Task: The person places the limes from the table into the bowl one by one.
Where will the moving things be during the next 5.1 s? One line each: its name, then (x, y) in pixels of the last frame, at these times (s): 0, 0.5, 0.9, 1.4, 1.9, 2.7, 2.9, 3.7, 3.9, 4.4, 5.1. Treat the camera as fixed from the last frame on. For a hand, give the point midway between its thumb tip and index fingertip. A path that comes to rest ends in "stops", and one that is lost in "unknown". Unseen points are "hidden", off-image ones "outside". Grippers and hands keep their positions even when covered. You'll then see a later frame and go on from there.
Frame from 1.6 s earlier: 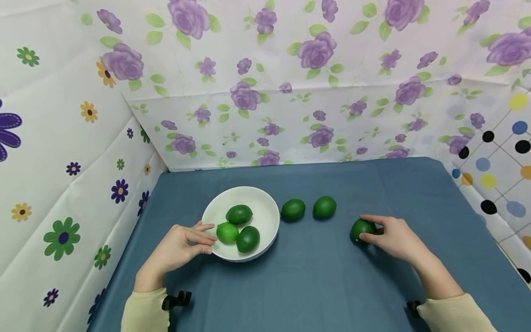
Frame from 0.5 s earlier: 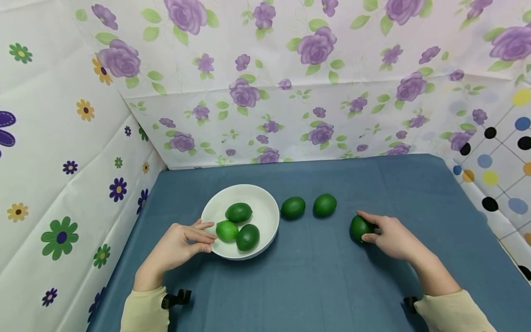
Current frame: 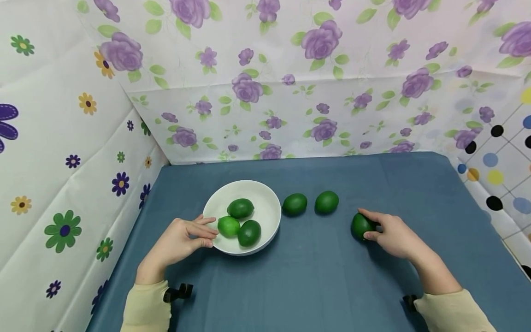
dark green lime: (363, 227) (363, 226) (362, 228) (362, 229) (362, 230) (360, 231) (360, 231) (353, 225) (345, 222) (311, 215) (275, 209)
right hand: (353, 220) (353, 220) (351, 220) (350, 220) (350, 221) (349, 223) (348, 223) (341, 220) (334, 216) (301, 210) (264, 205)

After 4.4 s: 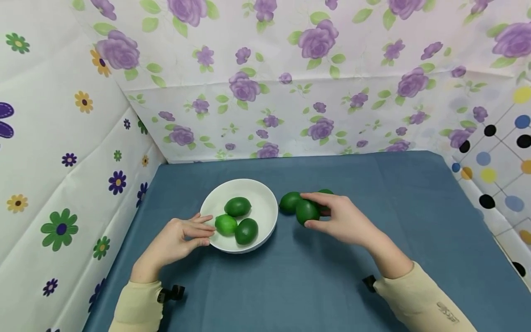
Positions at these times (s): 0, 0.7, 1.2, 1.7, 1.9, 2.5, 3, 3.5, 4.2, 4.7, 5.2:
dark green lime: (308, 213) (271, 208) (263, 206) (260, 209) stops
right hand: (297, 209) (261, 204) (253, 206) (253, 210) (254, 210) (253, 210) (251, 210) (252, 210) (255, 206) (264, 201) (277, 196)

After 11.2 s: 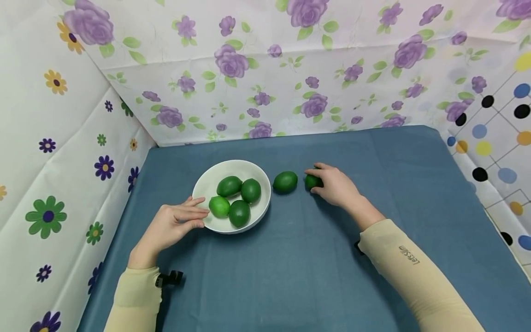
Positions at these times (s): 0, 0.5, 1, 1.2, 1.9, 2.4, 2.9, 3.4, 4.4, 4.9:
dark green lime: (315, 183) (316, 183) (316, 182) (315, 182) (313, 181) (311, 180) (298, 177) (285, 176) (239, 192) (233, 195)
right hand: (304, 181) (305, 181) (304, 180) (304, 180) (301, 179) (298, 178) (287, 175) (273, 174) (230, 191) (223, 194)

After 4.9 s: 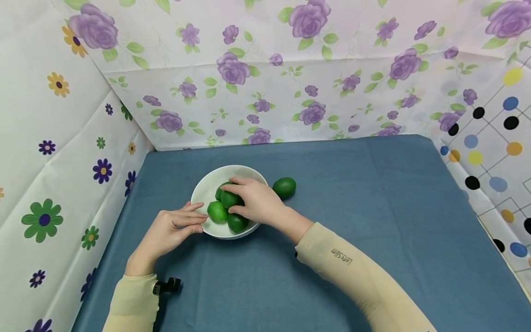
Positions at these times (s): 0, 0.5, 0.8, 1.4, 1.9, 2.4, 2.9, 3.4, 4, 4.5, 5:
right hand: (223, 199) (232, 197) (235, 194) (239, 190) (246, 184) (264, 175) (275, 184) (272, 187) (270, 189) (271, 189) (272, 182)

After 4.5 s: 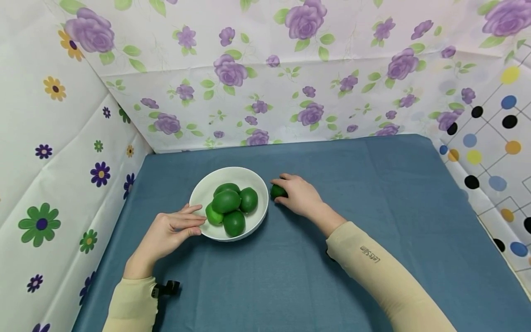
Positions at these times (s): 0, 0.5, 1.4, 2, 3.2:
dark green lime: (280, 191) (281, 186) (281, 179) (265, 188) hidden
right hand: (269, 190) (270, 183) (269, 177) (253, 189) unknown

